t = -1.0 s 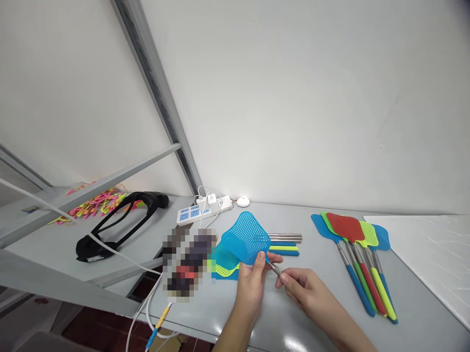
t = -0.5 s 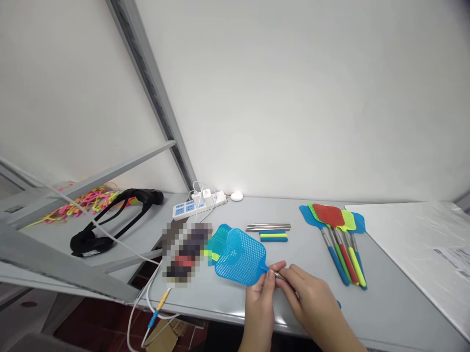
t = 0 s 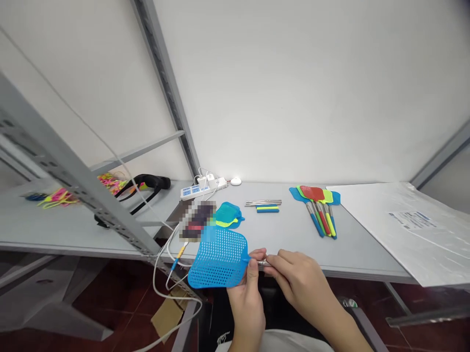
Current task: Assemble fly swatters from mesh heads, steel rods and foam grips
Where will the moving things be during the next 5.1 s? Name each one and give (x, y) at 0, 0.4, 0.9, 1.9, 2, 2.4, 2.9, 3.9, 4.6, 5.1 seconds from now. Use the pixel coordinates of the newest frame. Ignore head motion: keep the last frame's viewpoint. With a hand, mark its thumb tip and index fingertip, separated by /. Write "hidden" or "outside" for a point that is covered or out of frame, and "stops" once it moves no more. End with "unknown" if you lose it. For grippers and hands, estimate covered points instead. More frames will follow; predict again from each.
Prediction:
blue telescopic fly swatter: (259, 263) (258, 267) (224, 271) (232, 255) (220, 258) (204, 263) (192, 278) (222, 275) (297, 261) (323, 275)
left hand: (252, 258)/(257, 252) (213, 262)/(224, 256) (117, 268)/(136, 266) (239, 256)/(251, 256) (219, 255)/(232, 256) (167, 258)/(187, 254) (272, 263)/(281, 284) (251, 250)/(257, 277) (197, 243)/(210, 269) (175, 258)/(201, 262)
right hand: (272, 265)/(270, 267) (311, 276)/(306, 275) (331, 272)/(325, 268) (309, 275)/(303, 272) (309, 275)/(303, 273) (316, 274)/(311, 270) (292, 283)/(287, 280) (318, 270)/(316, 284) (384, 248)/(376, 258) (408, 258)/(410, 274)

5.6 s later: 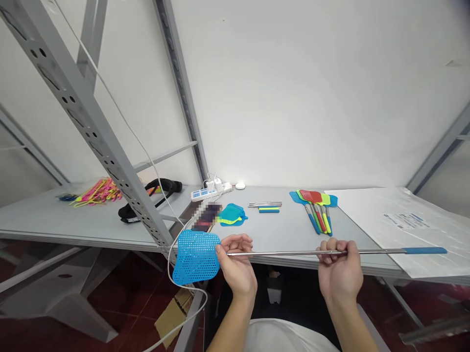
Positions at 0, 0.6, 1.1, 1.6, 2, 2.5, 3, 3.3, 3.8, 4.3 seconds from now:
blue telescopic fly swatter: (305, 253) (288, 249) (269, 248) (266, 250) (253, 248) (294, 206) (321, 197) (319, 198) (319, 198) (316, 202)
left hand: (222, 246)/(241, 241) (207, 236)/(225, 229) (193, 238)/(208, 225) (238, 245)/(244, 229) (236, 232)/(247, 223) (298, 211)/(307, 212) (294, 228)/(298, 229) (295, 233)/(299, 232) (295, 231)/(299, 232) (268, 219)/(271, 209)
right hand: (342, 241)/(338, 254) (320, 239)/(310, 246) (353, 233)/(346, 245) (308, 237)/(296, 244) (277, 249)/(265, 248) (308, 239)/(303, 228) (323, 207)/(324, 207) (320, 214)/(318, 210) (318, 213)/(318, 212) (280, 212)/(277, 210)

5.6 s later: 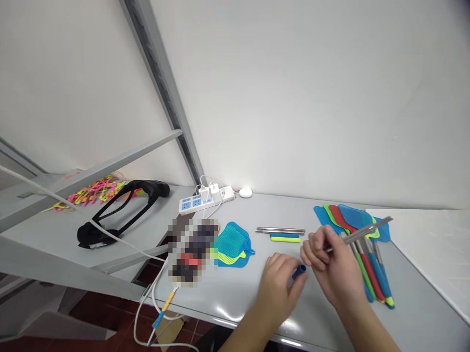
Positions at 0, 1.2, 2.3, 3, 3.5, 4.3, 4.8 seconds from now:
telescopic steel rod: (352, 237) (341, 240) (346, 236) (300, 238) (303, 241) (301, 241) (300, 246)
blue foam grip: (298, 272) (295, 264) (300, 267) (292, 260) hidden hidden hidden
left hand: (304, 276)/(305, 272) (297, 268)/(299, 272) (303, 272)/(304, 268) (294, 265)/(298, 263) (298, 251)/(302, 236) (303, 241)/(306, 253) (299, 246)/(303, 257)
right hand: (326, 227)/(322, 249) (320, 227)/(311, 245) (325, 225)/(315, 241) (296, 242)/(292, 233) (296, 250)/(285, 242) (288, 264)/(285, 275) (288, 264)/(281, 267)

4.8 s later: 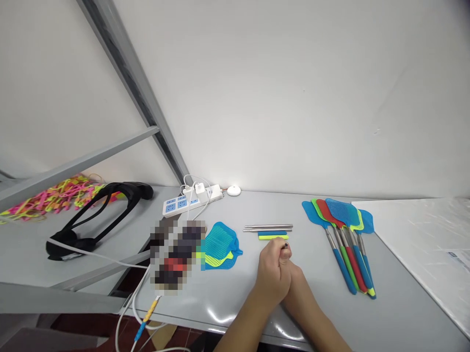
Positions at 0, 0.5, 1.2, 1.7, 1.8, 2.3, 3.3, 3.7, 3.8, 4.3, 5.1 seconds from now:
blue mesh swatter head: (219, 242) (219, 242) (217, 242) (221, 251) (221, 249) (221, 249) (216, 251) (219, 253) (218, 256) (221, 258) (168, 266)
telescopic steel rod: (285, 246) (289, 251) (262, 243) (261, 266) (260, 266) (259, 266) (255, 272) (260, 281) (261, 285) (263, 291) (250, 305)
blue foam grip: hidden hidden (280, 267) (287, 285) (287, 286) (284, 284) (285, 291) (291, 301) (282, 297) (293, 312) hidden
left hand: (284, 247)/(288, 258) (287, 251)/(292, 262) (236, 261)/(236, 243) (228, 269)/(230, 251) (228, 269)/(231, 252) (228, 268)/(234, 258) (222, 253)/(238, 248) (233, 261)/(250, 261) (233, 263)/(253, 264) (238, 267)/(255, 270) (192, 278)/(211, 284)
right hand: (274, 264)/(268, 267) (276, 264)/(271, 266) (274, 267)/(270, 258) (279, 284)/(276, 274) (279, 288)/(276, 277) (278, 285)/(274, 274) (282, 292)/(273, 280) (279, 303)/(273, 296) (280, 299)/(275, 305) (280, 309)/(274, 307) (296, 326)/(303, 344)

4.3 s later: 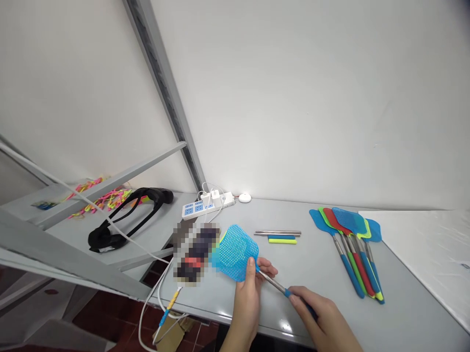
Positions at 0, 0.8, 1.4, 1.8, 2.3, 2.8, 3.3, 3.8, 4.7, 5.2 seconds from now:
blue mesh swatter head: (236, 253) (193, 255) (165, 251) (163, 238) (177, 225) (165, 217) (151, 205) (180, 211) (229, 234) (233, 240)
telescopic steel rod: (273, 283) (263, 290) (264, 278) (274, 264) (289, 273) (275, 258) (261, 247) (268, 249) (297, 266) (285, 273)
blue foam grip: (301, 303) hidden hidden hidden (458, 347) (428, 318) (388, 291) hidden hidden hidden
left hand: (252, 260)/(267, 264) (216, 261)/(230, 269) (229, 261)/(241, 271) (208, 240)/(223, 244) (255, 251)/(268, 260) (223, 233)/(237, 234) (229, 230)/(241, 234) (264, 240)/(278, 247) (237, 236)/(247, 229) (247, 245)/(261, 244)
right hand: (289, 298)/(284, 299) (303, 314)/(310, 332) (312, 296)/(326, 312) (373, 298)/(371, 294) (342, 299)/(346, 305) (399, 308)/(404, 306) (379, 289)/(386, 296) (357, 284)/(371, 296) (345, 296)/(353, 304) (314, 290)/(335, 322)

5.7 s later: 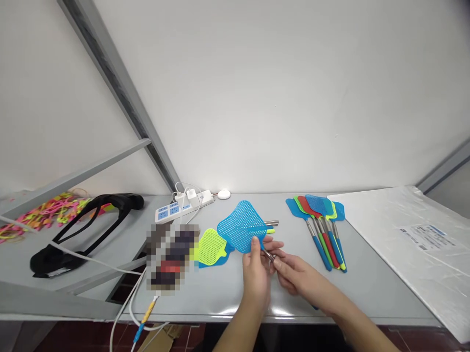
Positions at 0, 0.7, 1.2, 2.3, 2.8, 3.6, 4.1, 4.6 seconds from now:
blue mesh swatter head: (242, 227) (315, 198) (313, 203) (310, 208) stops
telescopic steel rod: (270, 257) (328, 218) (324, 223) (320, 229) stops
blue foam grip: hidden (337, 231) (328, 235) (332, 247) stops
neon yellow foam grip: (269, 231) (269, 231) (269, 231) (264, 249) (271, 256) (266, 238) stops
telescopic steel rod: hidden (258, 221) (258, 221) (250, 227) (257, 217) (285, 210) (279, 213) (277, 212)
left hand: (254, 238)/(269, 240) (297, 254)/(304, 255) (294, 254)/(302, 261) (262, 255)/(259, 251) (268, 229)/(272, 235) (279, 235)/(268, 246) stops
right hand: (275, 262)/(277, 276) (335, 230)/(336, 229) (327, 233)/(330, 234) (256, 222)/(255, 226) (261, 216)/(262, 216) (287, 193)/(292, 208) (278, 196)/(284, 212) (274, 196)/(281, 212)

